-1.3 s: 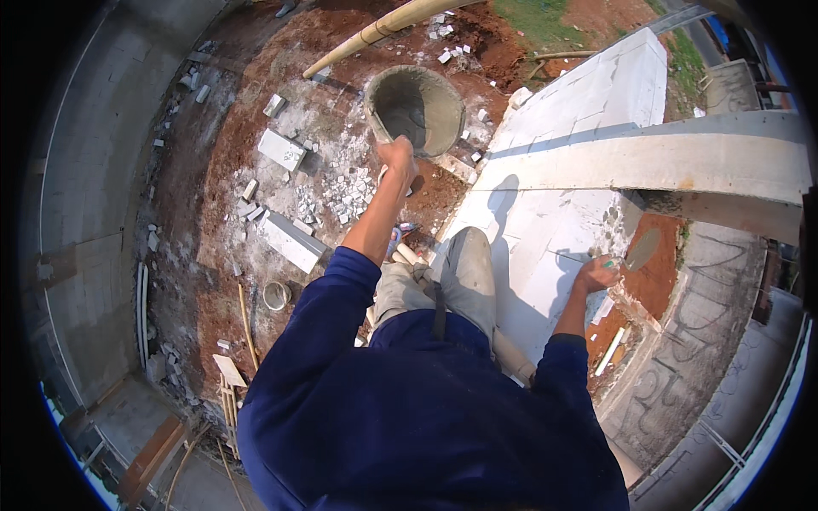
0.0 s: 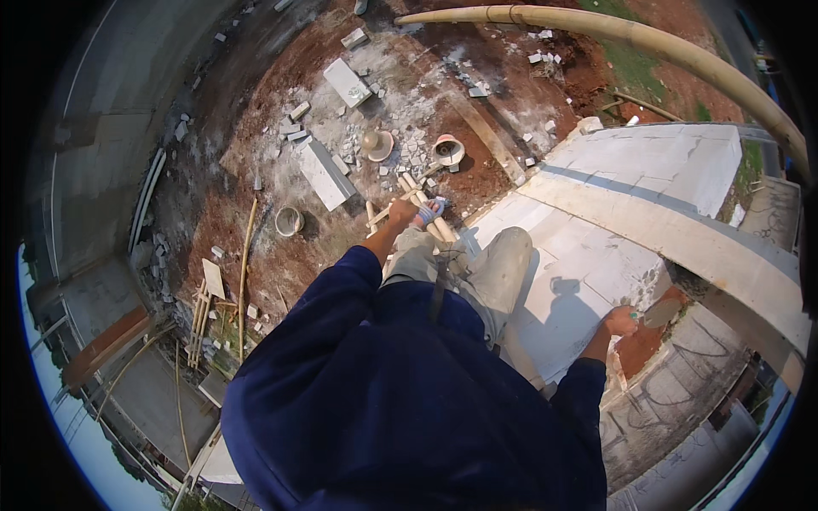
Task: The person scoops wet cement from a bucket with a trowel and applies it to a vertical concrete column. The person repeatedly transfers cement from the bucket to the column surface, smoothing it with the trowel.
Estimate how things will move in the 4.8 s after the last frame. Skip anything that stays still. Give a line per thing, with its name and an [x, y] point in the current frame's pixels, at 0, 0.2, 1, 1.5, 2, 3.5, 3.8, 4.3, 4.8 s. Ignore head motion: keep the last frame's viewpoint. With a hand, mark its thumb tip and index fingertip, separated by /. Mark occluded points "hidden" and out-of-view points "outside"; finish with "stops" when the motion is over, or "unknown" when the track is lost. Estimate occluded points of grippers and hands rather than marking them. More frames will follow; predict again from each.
oval-bladed trowel: [658, 313] [650, 310] [652, 335] [653, 341] [623, 357] [608, 360] [604, 372] [607, 367] [617, 356]
bucket of wet cement: hidden hidden [360, 20] [390, 61] [461, 157] [661, 309] stops
bucket of wet cement: hidden hidden hidden hidden [466, 96] [466, 96] [466, 96] [468, 143] [489, 221]
left hand: [421, 203]/[416, 209] [397, 204]/[393, 205] [368, 80]/[363, 83] [382, 42]/[375, 49] [456, 114]/[447, 131] [629, 224]/[628, 232] [465, 132]/[429, 138] [453, 108]/[446, 122] [508, 164]/[490, 176]
right hand: [633, 310]/[633, 318] [625, 305]/[625, 313] [629, 313]/[624, 325] [630, 323]/[625, 337] [606, 333]/[597, 338] [596, 335]/[585, 336] [596, 344]/[582, 347] [596, 339]/[584, 343] [606, 328]/[598, 338]

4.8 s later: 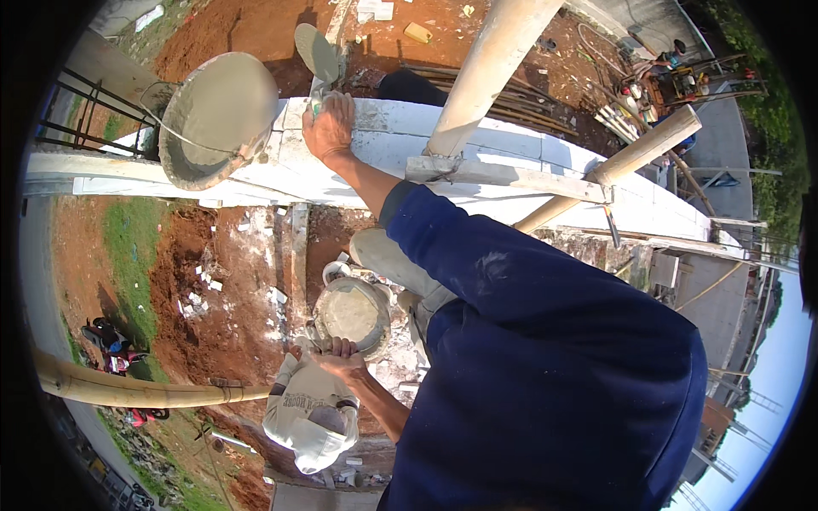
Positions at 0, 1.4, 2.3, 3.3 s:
oval-bladed trowel: [317, 56] [513, 221] [494, 234] [550, 160]
bucket of wet cement: [350, 314] [367, 70] [374, 50] [372, 86]
left hand: [306, 346]/[326, 351] [242, 12]/[259, 65] [326, 15]/[344, 38] [319, 303]/[318, 293]
right hand: [307, 108]/[324, 98] [521, 201]/[535, 183] [515, 206]/[534, 188] [536, 161]/[538, 157]

